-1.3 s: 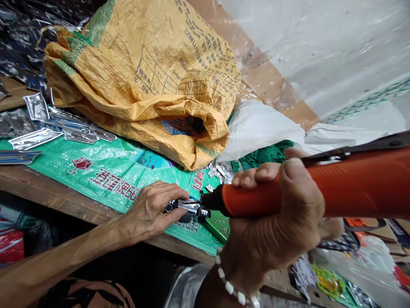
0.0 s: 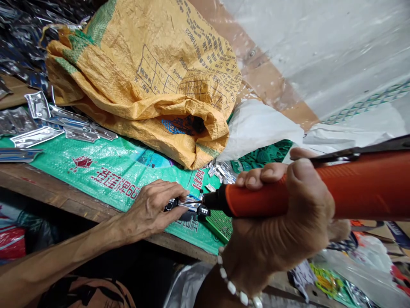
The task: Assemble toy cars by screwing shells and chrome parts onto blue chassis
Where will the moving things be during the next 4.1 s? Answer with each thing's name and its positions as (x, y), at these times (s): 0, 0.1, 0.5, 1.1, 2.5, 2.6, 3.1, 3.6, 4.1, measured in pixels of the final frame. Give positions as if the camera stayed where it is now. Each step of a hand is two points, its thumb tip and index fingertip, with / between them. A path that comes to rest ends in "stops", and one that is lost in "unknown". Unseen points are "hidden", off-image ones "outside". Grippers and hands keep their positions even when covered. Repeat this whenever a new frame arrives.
orange electric screwdriver: (314, 190) (313, 190) (315, 194) (312, 192) (311, 191) (317, 202) (357, 201) (339, 137) (339, 137)
toy car with chrome side trim: (187, 206) (187, 206) (187, 205) (188, 205) (188, 205) (188, 205) (187, 208) (194, 230) (182, 253)
left hand: (186, 204)/(188, 199) (186, 204)/(189, 199) (186, 204)/(185, 202) (185, 205)/(187, 199) (186, 206)/(186, 199) (186, 206)/(186, 199) (185, 209)/(187, 197) (190, 238)/(200, 221) (158, 263)/(168, 210)
right hand: (293, 158)/(299, 154) (291, 159)/(297, 156) (290, 168)/(289, 176) (289, 164)/(291, 169) (253, 159)/(282, 152) (278, 170)/(304, 155) (292, 189)/(317, 183) (207, 244)/(216, 215) (194, 269)/(198, 247)

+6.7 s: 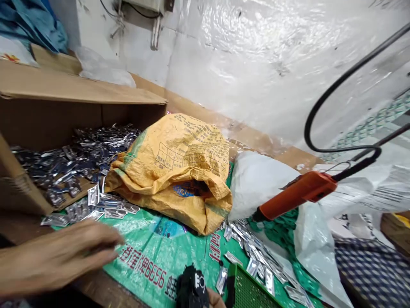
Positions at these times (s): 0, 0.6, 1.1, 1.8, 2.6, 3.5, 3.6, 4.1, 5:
black wheeled car base: hidden hidden (203, 253) (192, 265) (186, 275) (189, 277) stops
blue lattice car frame: hidden hidden (177, 239) (185, 250) (182, 268) (184, 271) (184, 273) stops
small chrome strip: (222, 279) (222, 279) (222, 279) (222, 279) (222, 279) (222, 279) (222, 279) (206, 277) (203, 286)

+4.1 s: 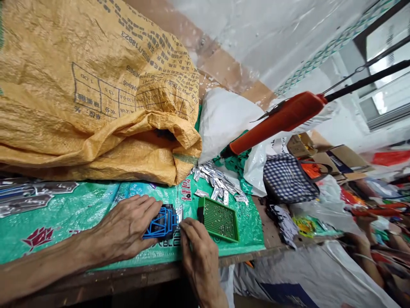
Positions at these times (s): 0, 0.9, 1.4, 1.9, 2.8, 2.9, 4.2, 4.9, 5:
teal car shell: hidden hidden (248, 202) (171, 204) (178, 222) (178, 222) (172, 227) stops
right hand: (186, 229)/(176, 226) (219, 158)/(224, 153) (253, 183)/(244, 189) (161, 209)/(162, 192) (171, 237)/(180, 203) (172, 236)/(181, 205) (164, 248)/(177, 208) (163, 190)/(157, 186) (162, 180)/(156, 176)

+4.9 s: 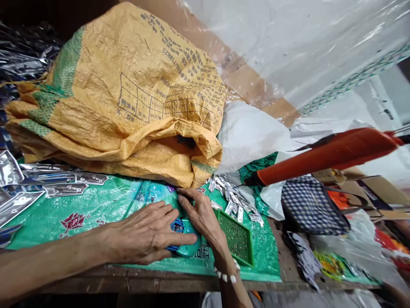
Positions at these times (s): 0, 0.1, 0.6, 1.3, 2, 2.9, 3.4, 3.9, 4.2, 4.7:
blue lattice car frame: (175, 233) (177, 233) (176, 232) (175, 232) (169, 237) (158, 236) stops
teal car shell: (187, 239) (189, 238) (188, 237) (189, 238) (192, 228) (186, 226) hidden hidden hidden hidden
purple car window piece: (170, 188) (170, 188) (170, 188) (209, 213) (186, 239) (166, 229) (162, 230) stops
left hand: (168, 251)/(193, 239) (168, 252)/(193, 239) (169, 253)/(193, 238) (172, 248)/(197, 237) (169, 244)/(188, 212) (160, 240)/(178, 200) (157, 240)/(176, 198) (158, 241)/(177, 200) stops
right hand: (183, 196)/(177, 191) (182, 186)/(176, 181) (182, 181)/(177, 175) (213, 210)/(212, 203) (188, 243)/(191, 234) (167, 230)/(171, 232) (165, 241)/(160, 232) (173, 245)/(168, 229) (168, 245)/(163, 232) (164, 241)/(166, 239)

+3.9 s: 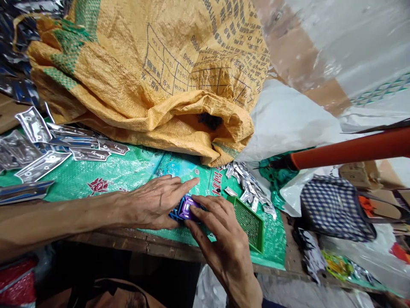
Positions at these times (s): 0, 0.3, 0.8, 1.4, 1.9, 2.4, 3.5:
blue lattice car frame: (176, 210) (175, 211) (175, 211) (181, 211) (199, 214) (192, 215) (201, 217)
purple car window piece: (187, 207) (185, 207) (185, 209) (193, 212) (194, 211) (194, 210) (206, 217)
left hand: (174, 215)/(196, 180) (175, 218)/(197, 182) (174, 217)/(196, 183) (187, 226)/(199, 219) (196, 222)/(197, 220) (195, 230)/(207, 210) (206, 227)/(214, 211)
right hand: (192, 222)/(188, 207) (187, 221)/(184, 209) (183, 217)/(186, 216) (183, 216)/(213, 178) (208, 236)/(218, 214) (206, 237)/(220, 218) (315, 207)/(320, 194)

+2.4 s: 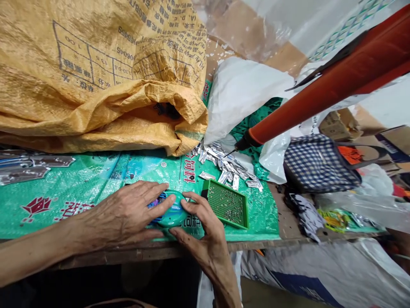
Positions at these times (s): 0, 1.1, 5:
blue lattice car frame: (156, 210) (165, 209) (137, 181)
teal car shell: (172, 210) (181, 209) (152, 177)
purple car window piece: (153, 204) (164, 206) (130, 178)
left hand: (163, 224)/(172, 200) (173, 218)/(181, 200) (144, 194)/(146, 169)
right hand: (173, 228)/(180, 204) (271, 166)/(276, 152) (250, 214)/(242, 227)

